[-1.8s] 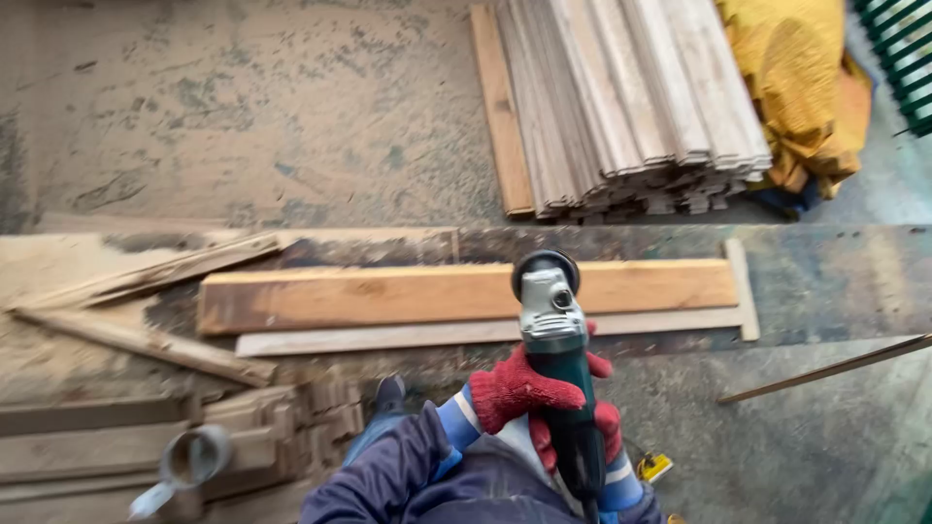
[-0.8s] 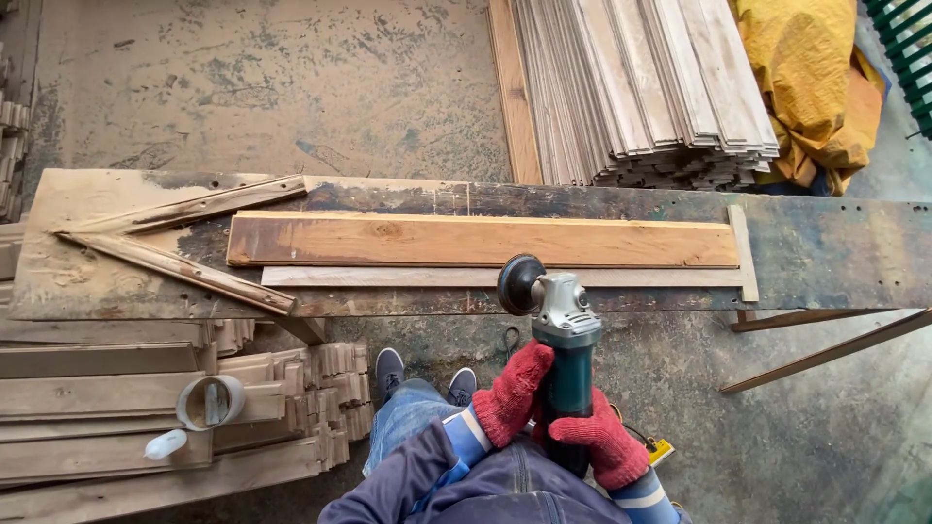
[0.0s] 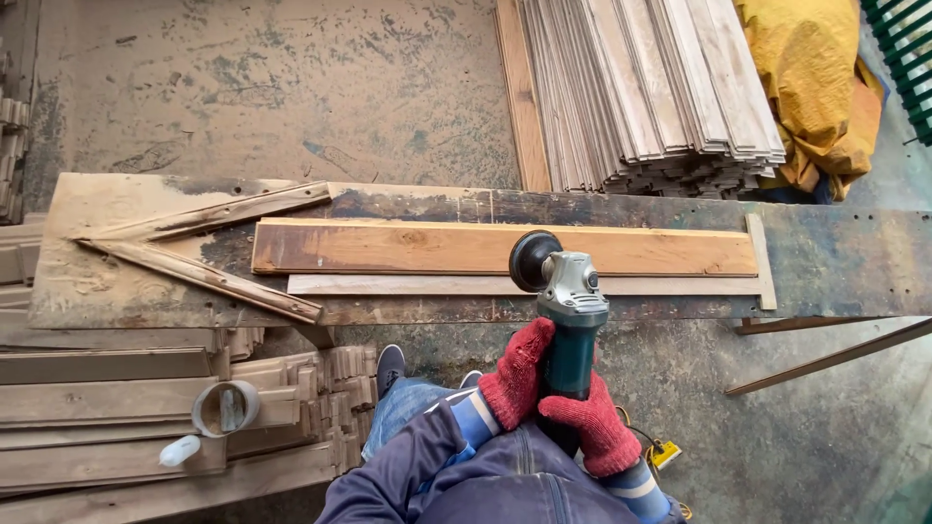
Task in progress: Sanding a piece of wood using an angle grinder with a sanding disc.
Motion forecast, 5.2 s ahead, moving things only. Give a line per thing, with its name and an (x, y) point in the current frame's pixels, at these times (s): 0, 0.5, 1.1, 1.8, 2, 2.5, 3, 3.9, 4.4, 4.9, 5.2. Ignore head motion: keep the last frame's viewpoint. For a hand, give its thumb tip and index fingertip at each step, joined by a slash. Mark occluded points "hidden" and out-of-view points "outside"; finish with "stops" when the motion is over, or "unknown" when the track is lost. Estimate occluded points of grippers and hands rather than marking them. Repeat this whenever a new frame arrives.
teal and silver angle grinder: (571, 332) (515, 313) (392, 278) (462, 267) (485, 263) (458, 263) (440, 265) (362, 255) (339, 263) (347, 265) (378, 261)
left hand: (547, 325)/(569, 334) (533, 325)/(532, 307) (418, 268)/(408, 270) (483, 264)/(476, 264) (498, 263)/(499, 262) (481, 260)/(474, 264) (460, 258)/(455, 262) (377, 252)/(383, 249) (356, 253)/(356, 257) (364, 253)/(364, 259) (401, 250)/(399, 255)
right hand: (547, 409)/(548, 365) (519, 386)/(528, 337) (389, 346)/(416, 315) (447, 339)/(479, 325) (473, 333)/(488, 320) (447, 322)/(475, 316) (434, 331)/(462, 320) (373, 320)/(391, 312) (350, 328)/(375, 311) (353, 333)/(380, 314) (378, 330)/(406, 312)

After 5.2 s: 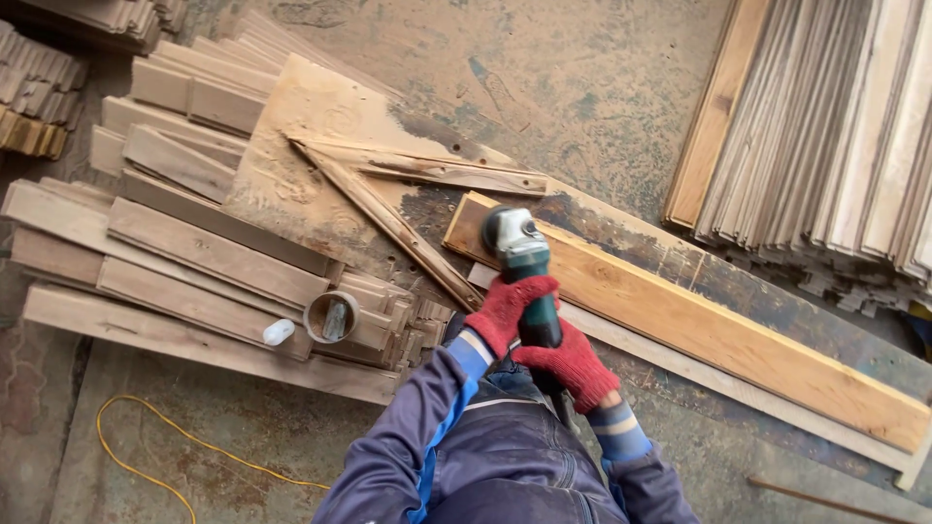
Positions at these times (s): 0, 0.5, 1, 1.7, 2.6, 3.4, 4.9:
teal and silver angle grinder: (529, 277) (565, 293) (522, 267) (549, 282) (617, 315) (544, 274) (609, 302)
left hand: (560, 281)/(547, 274) (594, 305)/(579, 294) (551, 275)/(535, 266) (581, 290)/(563, 276) (639, 332)/(631, 321) (576, 282)/(557, 271) (639, 314)/(620, 304)
right hand: (503, 360)/(530, 344) (540, 368)/(564, 361) (511, 349)/(535, 335) (531, 361)/(554, 354) (589, 386)/(598, 388) (520, 354)/(544, 341) (576, 369)/(593, 357)

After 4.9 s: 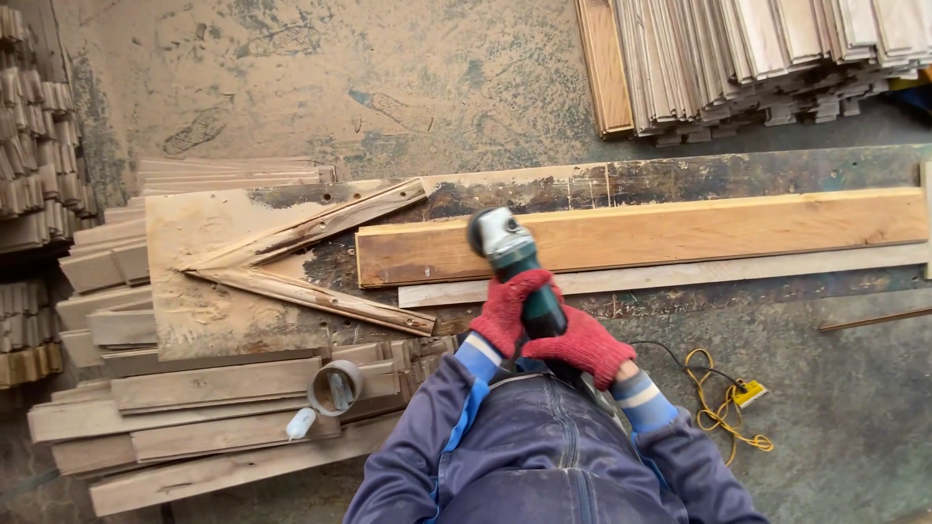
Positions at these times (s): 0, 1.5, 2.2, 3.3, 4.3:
teal and silver angle grinder: (521, 274) (599, 274) (581, 271) (621, 277) (614, 302)
left hand: (552, 271)/(538, 268) (665, 279)/(621, 274) (617, 274)/(604, 269) (662, 285)/(636, 279) (648, 312)/(621, 301)
right hand: (515, 355)/(538, 330) (579, 342)/(592, 323) (563, 338)/(577, 316) (590, 343)/(611, 334) (597, 369)/(616, 359)

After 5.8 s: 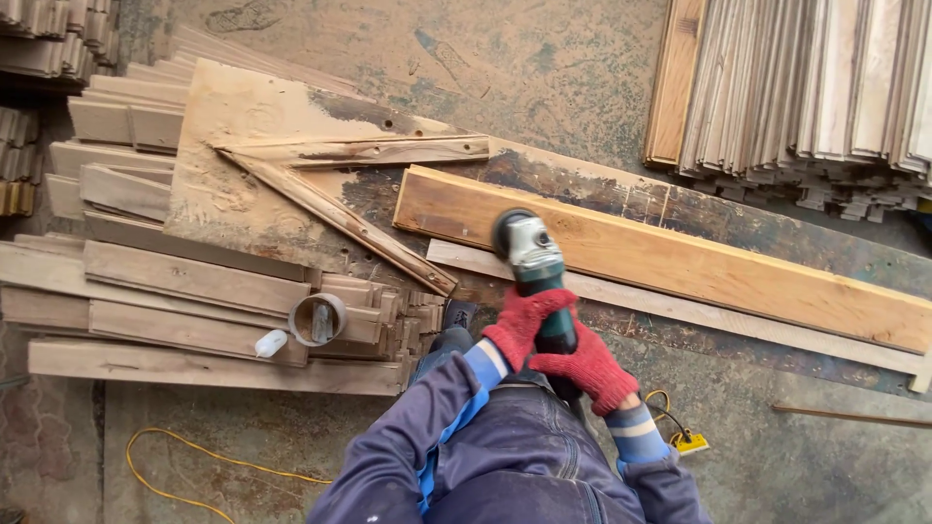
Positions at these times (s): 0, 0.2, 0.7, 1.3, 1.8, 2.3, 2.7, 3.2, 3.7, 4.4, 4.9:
teal and silver angle grinder: (542, 288) (596, 305) (496, 274) (544, 286) (476, 257) (489, 261) (510, 266) (467, 252) (461, 258) (655, 280) (551, 250)
left hand: (580, 296)/(559, 279) (626, 319)/(605, 301) (530, 277)/(511, 270) (579, 298)/(561, 284) (515, 255)/(502, 255) (519, 257)/(501, 258) (557, 261)/(528, 265) (512, 242)/(487, 246) (495, 251)/(487, 254) (690, 297)/(658, 279) (582, 258)/(561, 250)
right hand: (525, 364)/(547, 336) (560, 374)/(583, 362) (481, 353)/(506, 321) (522, 364)/(547, 341) (470, 335)/(492, 304) (480, 341)/(501, 311) (496, 348)/(519, 318) (458, 332)/(487, 300) (463, 335)/(489, 302) (593, 336)/(617, 335) (523, 331)/(551, 312)

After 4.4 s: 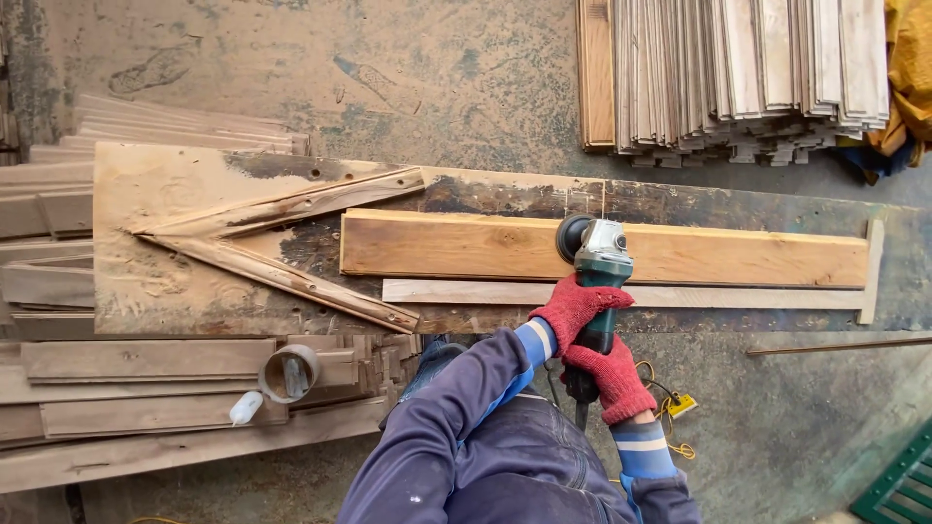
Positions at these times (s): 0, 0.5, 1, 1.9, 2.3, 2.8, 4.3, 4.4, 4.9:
teal and silver angle grinder: (600, 285) (496, 273) (386, 267) (446, 273) (577, 285) (465, 272) (397, 251) (407, 249) (389, 254)
left hand: (635, 299)/(604, 281) (527, 277)/(507, 269) (419, 252)/(405, 259) (473, 267)/(464, 260) (604, 299)/(585, 284) (492, 271)/(477, 265) (424, 246)/(412, 238) (439, 241)/(428, 233) (421, 238)/(411, 233)
right hand: (550, 352)/(574, 345) (482, 360)/(508, 333) (388, 356)/(411, 320) (432, 365)/(458, 332) (533, 358)/(558, 348) (455, 360)/(480, 330) (414, 334)/(428, 316) (422, 333)/(436, 318) (410, 340)/(423, 309)

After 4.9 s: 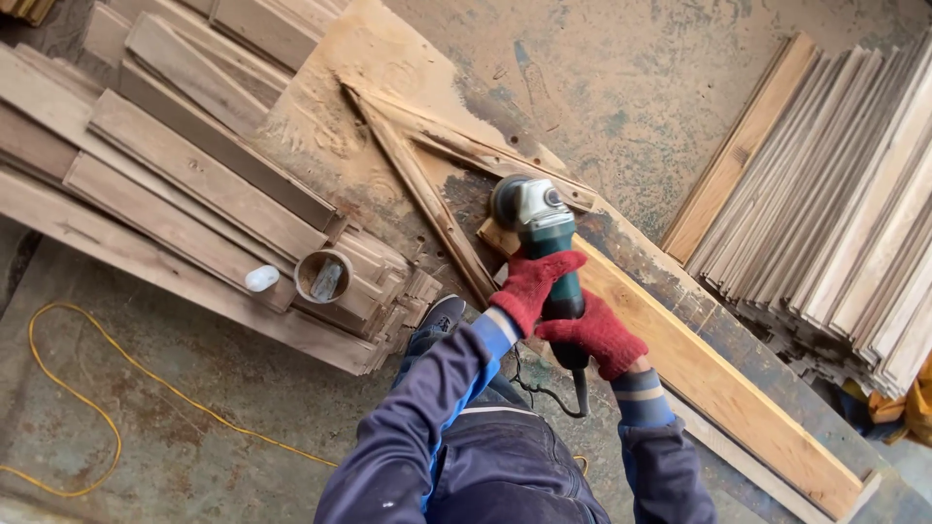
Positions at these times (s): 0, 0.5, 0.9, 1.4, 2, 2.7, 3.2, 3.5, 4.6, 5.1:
teal and silver angle grinder: (549, 250) (558, 254) (541, 263) (533, 291) (550, 318) (616, 339) (518, 278) (554, 311) (610, 351) (534, 262)
left hand: (588, 258)/(564, 244) (598, 259)/(576, 253) (573, 265)/(557, 257) (566, 292)/(547, 279) (575, 331)/(556, 314) (640, 365)/(628, 348) (546, 288)/(533, 277) (580, 322)/(561, 304) (632, 373)/(621, 352) (555, 274)/(534, 265)
right hand: (530, 335)/(550, 316) (541, 339)/(556, 322) (529, 348)/(546, 331) (519, 375)/(534, 349) (541, 403)/(546, 376) (581, 412)/(583, 403) (491, 363)/(513, 340) (519, 394)/(538, 377) (579, 415)/(584, 400) (520, 337)/(525, 313)

